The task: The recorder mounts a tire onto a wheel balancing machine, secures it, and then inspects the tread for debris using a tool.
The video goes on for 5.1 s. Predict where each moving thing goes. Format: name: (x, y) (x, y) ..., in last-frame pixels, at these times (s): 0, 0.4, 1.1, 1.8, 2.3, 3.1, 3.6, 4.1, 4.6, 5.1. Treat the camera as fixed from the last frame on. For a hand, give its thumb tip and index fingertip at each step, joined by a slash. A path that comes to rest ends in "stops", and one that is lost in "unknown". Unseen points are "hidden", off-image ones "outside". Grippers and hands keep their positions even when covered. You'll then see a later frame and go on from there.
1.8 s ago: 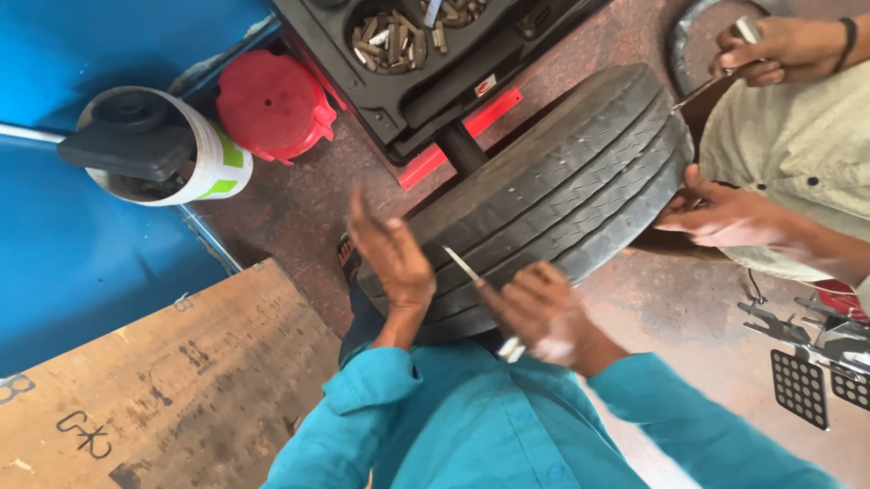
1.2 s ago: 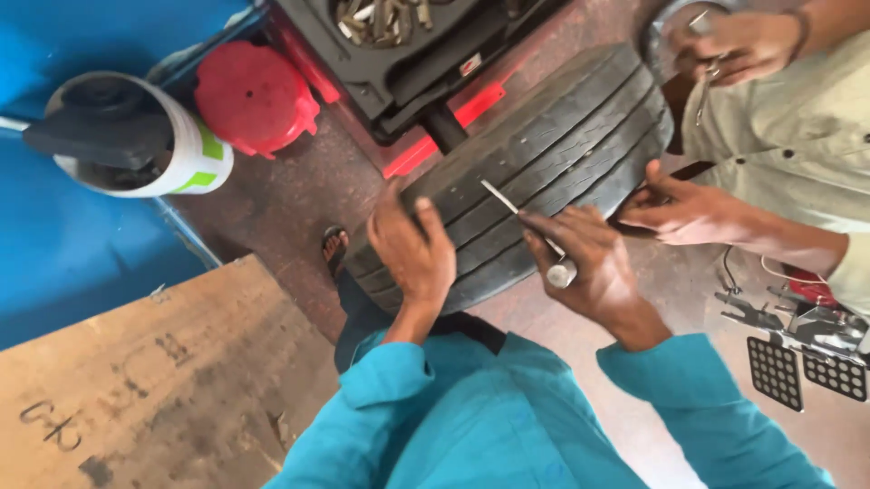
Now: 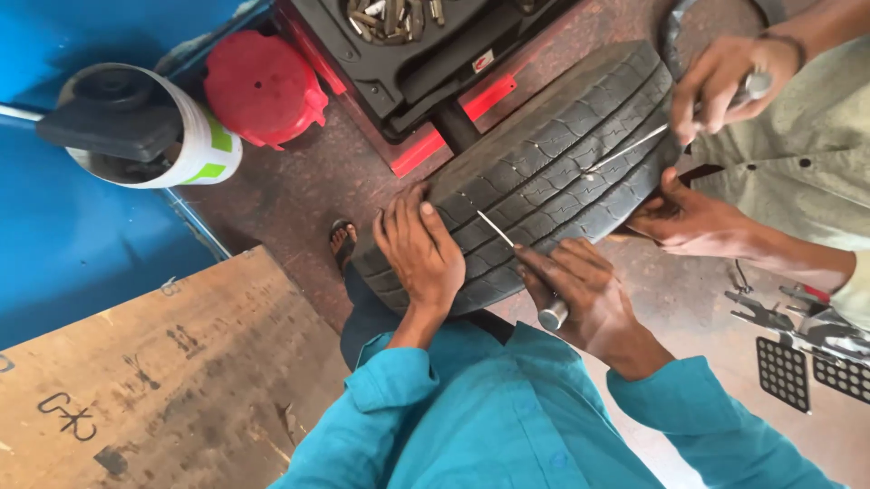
black car tire: (519, 179) (515, 175) (520, 175) (532, 202) (525, 208) (513, 201) (516, 203) (533, 192) (534, 190) (512, 185)
metal pick tool with socket handle: (526, 259) (515, 246) (501, 243) (520, 223) (540, 254) (542, 254) (556, 226) (563, 268) (544, 284) (540, 266)
left hand: (428, 206)/(424, 184) (426, 209)/(422, 187) (424, 213)/(398, 183) (413, 223)/(383, 197) (493, 278)/(417, 232) (508, 314)/(412, 231) (510, 325)/(414, 242) (504, 312)/(410, 232) (500, 317)/(410, 231) (503, 305)/(403, 224)
right hand: (526, 274)/(519, 245) (512, 264)/(507, 237) (500, 249)/(494, 223) (507, 233)/(506, 209) (537, 266)/(539, 246) (536, 261)/(533, 240) (559, 242)/(552, 220) (557, 278)/(556, 255) (548, 303)/(539, 273) (534, 273)/(530, 254)

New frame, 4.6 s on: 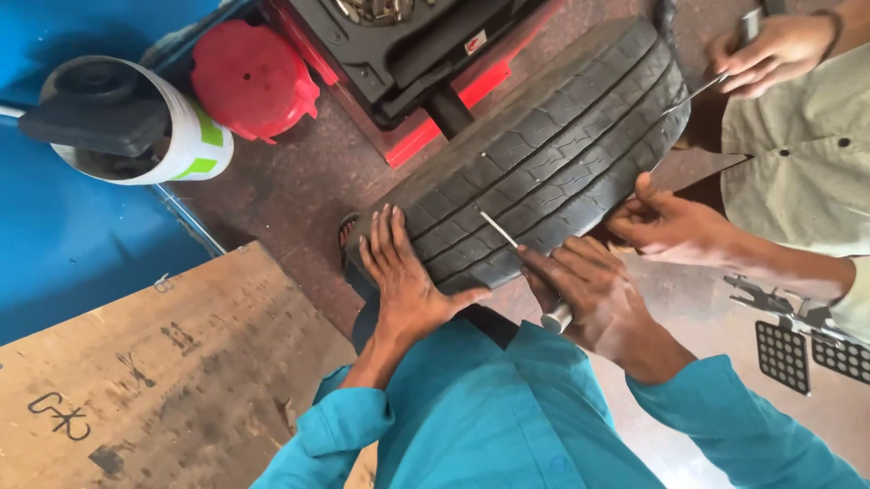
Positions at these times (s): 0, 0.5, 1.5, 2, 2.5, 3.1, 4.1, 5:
black car tire: (519, 163) (495, 159) (485, 172) (506, 161) (521, 169) (540, 144) (554, 118) (556, 115)
metal pick tool with socket handle: (527, 258) (522, 239) (535, 190) (543, 179) (568, 239) (569, 244) (582, 205) (583, 211)
left hand: (488, 295)/(394, 211) (491, 283)/(385, 204) (495, 290)/(387, 204) (499, 291)/(388, 206) (495, 184)/(461, 111) (455, 91)/(438, 83) (507, 108)/(487, 64) (507, 86)/(490, 50)
right hand: (533, 278)/(522, 247) (518, 248)/(511, 227) (537, 207)/(534, 182) (549, 198)/(535, 165) (559, 247)/(572, 222) (561, 252)/(567, 234) (576, 202)/(571, 196) (587, 207)/(579, 204)

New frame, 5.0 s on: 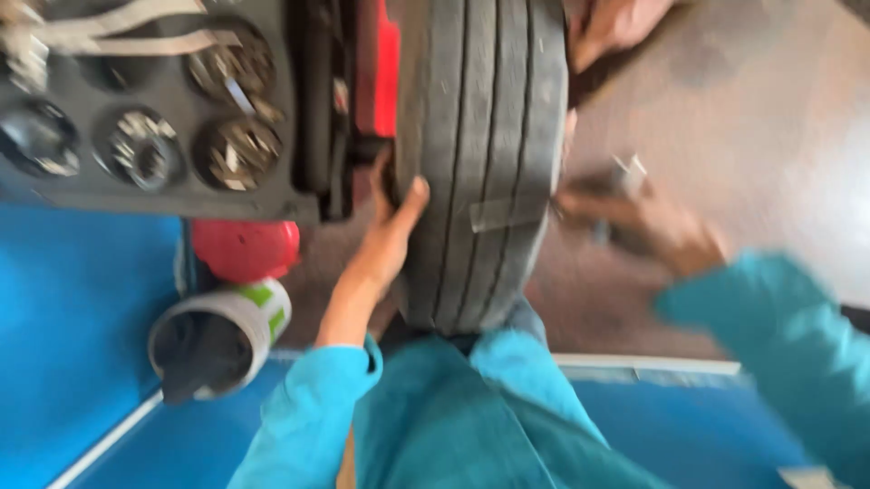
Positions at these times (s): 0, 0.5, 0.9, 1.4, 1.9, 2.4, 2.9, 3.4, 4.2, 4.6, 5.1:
black car tire: (478, 152) (475, 142) (472, 151) (465, 163) (463, 173) (454, 178) (446, 176) (436, 184) (450, 171) (449, 175) (442, 183)
metal pick tool with socket handle: (571, 204) (573, 169) (568, 95) (592, 173) (584, 188) (571, 192) (483, 232) (489, 255) (502, 197) (507, 197) (496, 186)
left hand: (419, 183)/(387, 147) (446, 157)/(382, 140) (418, 154)/(385, 139) (430, 242)/(378, 217) (432, 220)/(380, 196) (357, 233)/(362, 200) (378, 225)/(374, 213) (380, 255)/(377, 237) (413, 242)/(376, 226) (417, 241)/(383, 225) (414, 243)/(379, 232)
right hand: (570, 202)/(563, 197) (573, 169)/(560, 163) (564, 103)/(571, 103) (589, 179)/(577, 174) (571, 194)/(567, 184) (559, 202)/(545, 183) (485, 246)/(469, 229) (513, 281)/(470, 253) (511, 208)/(485, 195) (515, 211)/(489, 199) (510, 200)/(479, 191)

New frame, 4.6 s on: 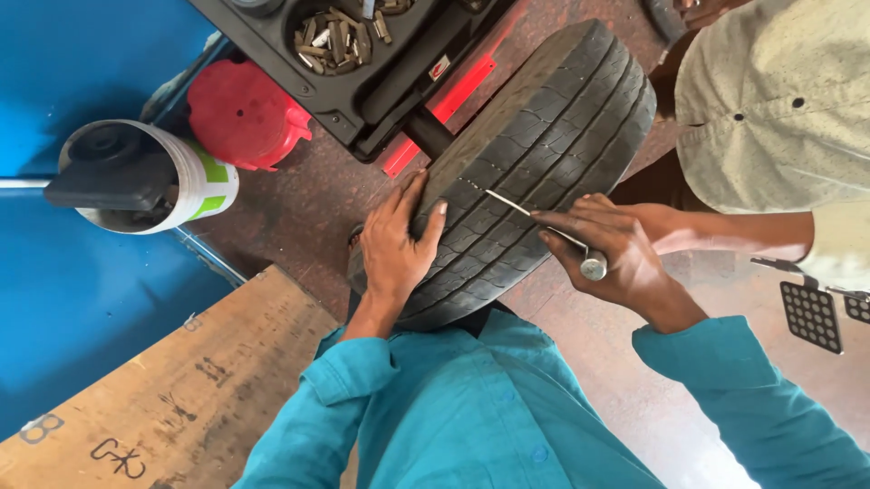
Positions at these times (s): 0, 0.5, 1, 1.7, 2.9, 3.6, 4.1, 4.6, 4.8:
black car tire: (508, 174) (499, 175) (492, 176) (490, 191) (506, 182) (517, 197) (496, 208) (509, 185) (514, 181)
metal pick tool with socket handle: (546, 224) (545, 210) (426, 181) (540, 242) (572, 218) (526, 233) (539, 255) (553, 237) (536, 256)
left hand: (443, 206)/(422, 171) (439, 205)/(414, 175) (420, 202)/(397, 177) (404, 213)/(404, 192) (396, 220)/(401, 199) (391, 217)/(400, 201) (439, 217)/(408, 171) (438, 223)/(411, 169) (430, 230)/(404, 174)
right hand: (541, 240)/(534, 216) (545, 229)/(532, 203) (447, 210)/(428, 174) (541, 254)/(530, 232) (574, 227)/(566, 203) (516, 256)/(521, 232) (534, 260)/(542, 242) (548, 243)/(548, 221) (537, 272)/(532, 242)

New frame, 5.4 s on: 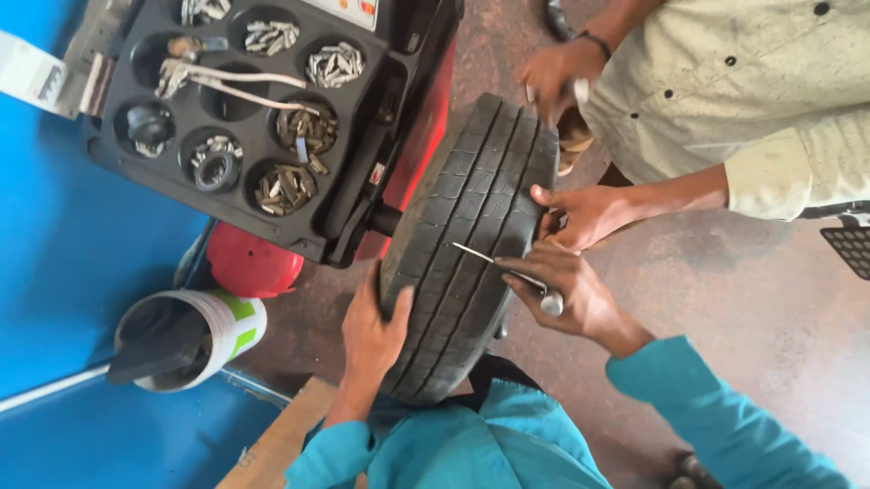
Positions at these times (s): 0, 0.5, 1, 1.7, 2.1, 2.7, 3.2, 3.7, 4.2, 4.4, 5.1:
black car tire: (466, 247) (472, 229) (469, 243) (473, 217) (470, 225) (460, 224) (468, 225) (473, 228) (455, 229) (453, 229) (457, 218)
metal pick tool with socket handle: (511, 270) (509, 266) (532, 274) (543, 264) (526, 261) (502, 310) (477, 321) (540, 279) (507, 259) (512, 259) (479, 260)
left hand: (408, 290)/(375, 260) (420, 252)/(395, 229) (404, 253)/(386, 233) (405, 257)/(385, 233) (398, 247)/(384, 227) (397, 246)/(379, 227) (390, 257)/(378, 237) (386, 272)/(371, 254) (408, 244)/(385, 225) (410, 244)/(387, 224) (389, 243)/(382, 221)
right hand: (512, 282)/(504, 260) (512, 282)/(494, 263) (530, 280)/(523, 254) (548, 269)/(529, 255) (522, 276)/(512, 257) (506, 323)/(491, 301) (479, 330)/(466, 313) (535, 292)/(536, 268) (508, 278)/(496, 256) (513, 272)/(498, 250) (476, 267)/(465, 252)

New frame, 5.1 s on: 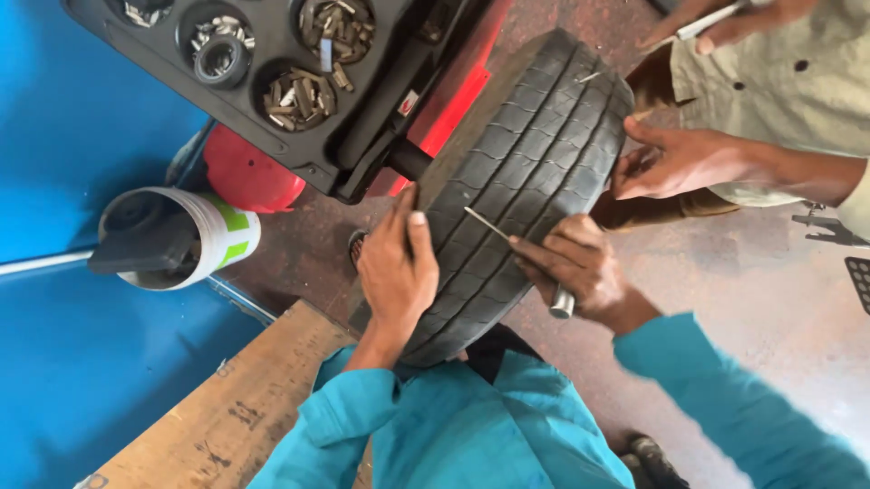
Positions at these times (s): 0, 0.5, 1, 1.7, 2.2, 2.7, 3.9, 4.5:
black car tire: (503, 196) (492, 191) (491, 184) (495, 190) (492, 201) (504, 219) (481, 237) (484, 223)
metal pick tool with socket handle: (523, 253) (573, 271) (567, 260) (565, 251) (586, 242) (597, 262) (532, 255) (520, 288)
left hand: (418, 214)/(411, 184) (406, 218)/(382, 185) (407, 210)/(383, 178) (413, 217)/(390, 193) (410, 230)/(393, 207) (430, 258)/(406, 231) (402, 270)/(367, 237) (404, 267)/(391, 240)
right hand: (517, 259)/(512, 243) (566, 278)/(565, 259) (561, 261)/(560, 246) (561, 263)/(557, 241) (583, 250)/(574, 232) (602, 280)/(586, 249) (521, 261)/(511, 250) (519, 298)/(501, 283)

